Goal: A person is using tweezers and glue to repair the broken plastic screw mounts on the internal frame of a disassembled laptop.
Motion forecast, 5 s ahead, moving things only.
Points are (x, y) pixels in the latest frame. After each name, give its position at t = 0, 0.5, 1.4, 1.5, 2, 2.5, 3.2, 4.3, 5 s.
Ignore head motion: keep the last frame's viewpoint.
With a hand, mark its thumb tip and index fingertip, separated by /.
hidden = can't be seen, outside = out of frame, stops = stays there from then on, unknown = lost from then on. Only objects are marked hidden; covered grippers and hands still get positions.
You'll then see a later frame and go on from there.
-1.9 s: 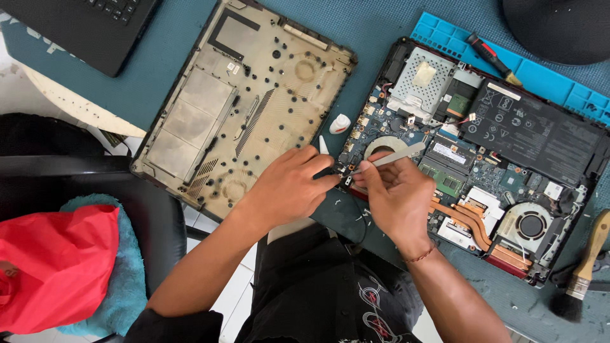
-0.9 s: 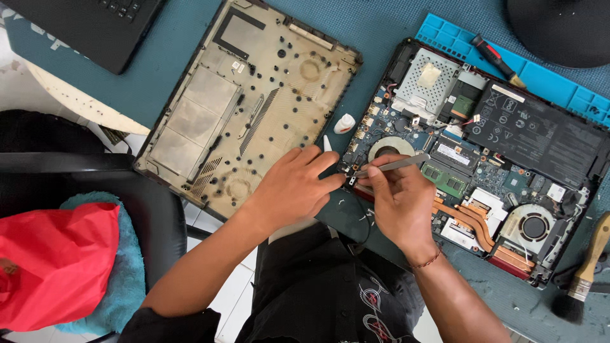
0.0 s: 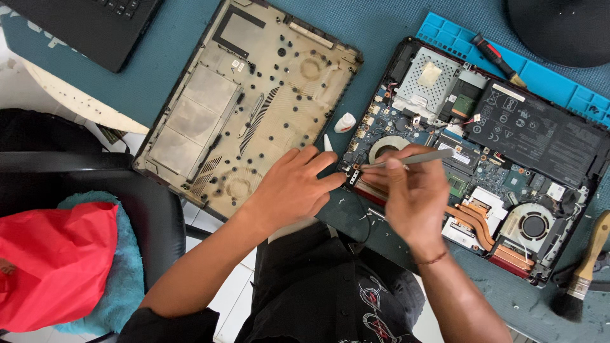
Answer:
metal tweezers: (408, 160) (393, 168) (395, 176) (406, 174) (332, 228) (322, 198) (342, 202) stops
silver craft knife: (378, 214) (378, 214) (378, 214) (378, 214) (378, 214) (381, 218) (410, 169) (396, 193) (395, 194)
left hand: (325, 182)/(338, 179) (323, 180)/(338, 174) (326, 175)/(340, 172) (322, 174)/(332, 166) (333, 228)/(338, 226) (341, 220)/(333, 228) (347, 190)/(352, 168) (326, 178)/(333, 177) (330, 174)/(330, 180)
right hand: (391, 161)/(393, 155) (378, 168)/(381, 165) (375, 173)/(379, 169) (392, 176)/(393, 157) (361, 261)/(365, 236) (392, 228)/(398, 229) (417, 171)/(420, 167) (367, 185)/(366, 178) (365, 186)/(365, 182)

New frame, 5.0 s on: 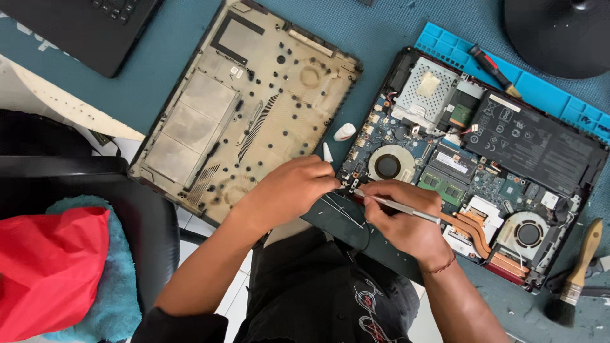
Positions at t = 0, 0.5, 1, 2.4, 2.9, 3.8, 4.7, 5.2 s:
silver craft knife: (397, 206) (397, 208) (398, 208) (403, 205) stops

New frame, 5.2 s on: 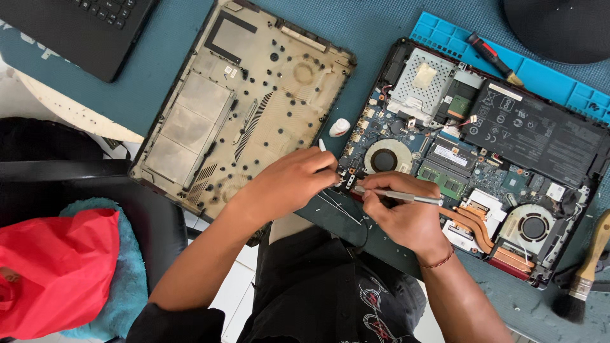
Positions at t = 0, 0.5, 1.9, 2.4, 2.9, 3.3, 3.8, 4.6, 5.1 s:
silver craft knife: (398, 195) (396, 195) (393, 193) (401, 197) (409, 215) (411, 185) (414, 170) (382, 141) (373, 140)
left hand: (330, 178)/(329, 182) (323, 182)/(330, 186) (325, 180)/(322, 184) (315, 181)/(321, 178) (315, 189)/(328, 183) (328, 194)/(340, 179) (331, 194)/(339, 183) (334, 168)/(331, 149) (338, 172)/(334, 151)
right hand: (370, 185)/(364, 182) (369, 184)/(364, 181) (362, 187)/(355, 182) (364, 190)/(357, 184) (374, 201)/(375, 194) (378, 187)/(382, 172) (379, 180)/(384, 151) (365, 162)/(379, 120) (359, 161)/(366, 120)

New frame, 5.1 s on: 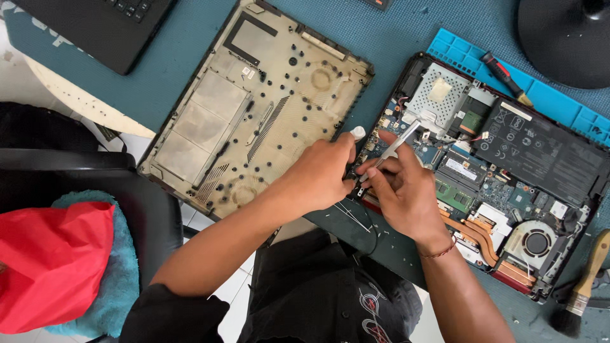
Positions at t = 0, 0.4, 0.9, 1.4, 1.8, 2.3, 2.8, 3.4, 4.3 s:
silver craft knife: (390, 151) (388, 147) (385, 146) (388, 148) (391, 146) (389, 147) (388, 149) (388, 150) (397, 170)
left hand: (352, 179)/(349, 159) (351, 183)/(343, 166) (352, 183)/(342, 167) (352, 180)/(341, 168) (353, 182)/(343, 168) (353, 180)/(341, 168) stops
right hand: (374, 170)/(384, 131) (376, 169)/(387, 128) (373, 168)/(389, 124) (375, 168)/(392, 127) (377, 167)/(385, 134) (374, 168)/(379, 138) (374, 168)/(376, 140) (373, 169)/(374, 146) (372, 181)/(383, 166)

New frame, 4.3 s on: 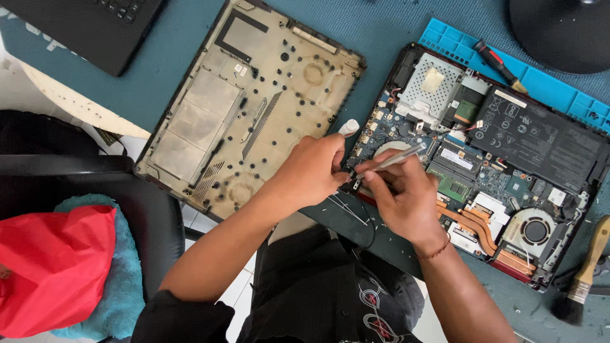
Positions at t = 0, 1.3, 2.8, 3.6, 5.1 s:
silver craft knife: (390, 161) (392, 150) (388, 147) (392, 147) (423, 150)
left hand: (347, 176)/(334, 166) (345, 176)/(333, 165) (345, 177)/(333, 166) (346, 175)/(332, 167) (332, 171)/(328, 177)
right hand: (366, 173)/(376, 157) (371, 165)/(380, 151) (371, 164)/(376, 148) (370, 166)/(378, 149) (391, 169)/(401, 150)

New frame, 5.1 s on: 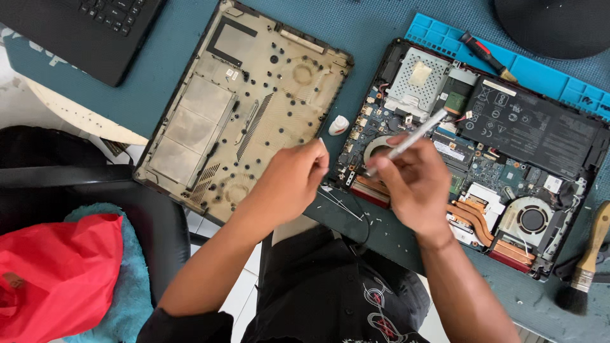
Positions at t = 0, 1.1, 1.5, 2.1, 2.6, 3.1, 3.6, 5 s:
metal tweezers: (340, 203) (344, 226) (398, 198) (386, 181) (389, 184) (402, 199) (403, 193) (385, 185)
silver craft knife: (407, 142) (373, 212) (373, 212) (373, 212) (373, 212) (373, 212) (373, 212) hidden
left hand: (323, 168)/(319, 174) (314, 219)/(313, 217) (338, 180)/(342, 168) (339, 194)/(337, 181) (338, 195)/(338, 181) (351, 205)/(351, 195) (341, 211)/(324, 207) (343, 192)/(338, 181)
right hand: (380, 163)/(388, 144) (361, 254)/(360, 223) (365, 194)/(371, 185) (359, 179)/(358, 172) (358, 182)/(358, 178) (375, 198)/(372, 192) (381, 193)/(376, 185) (362, 181)/(370, 180)

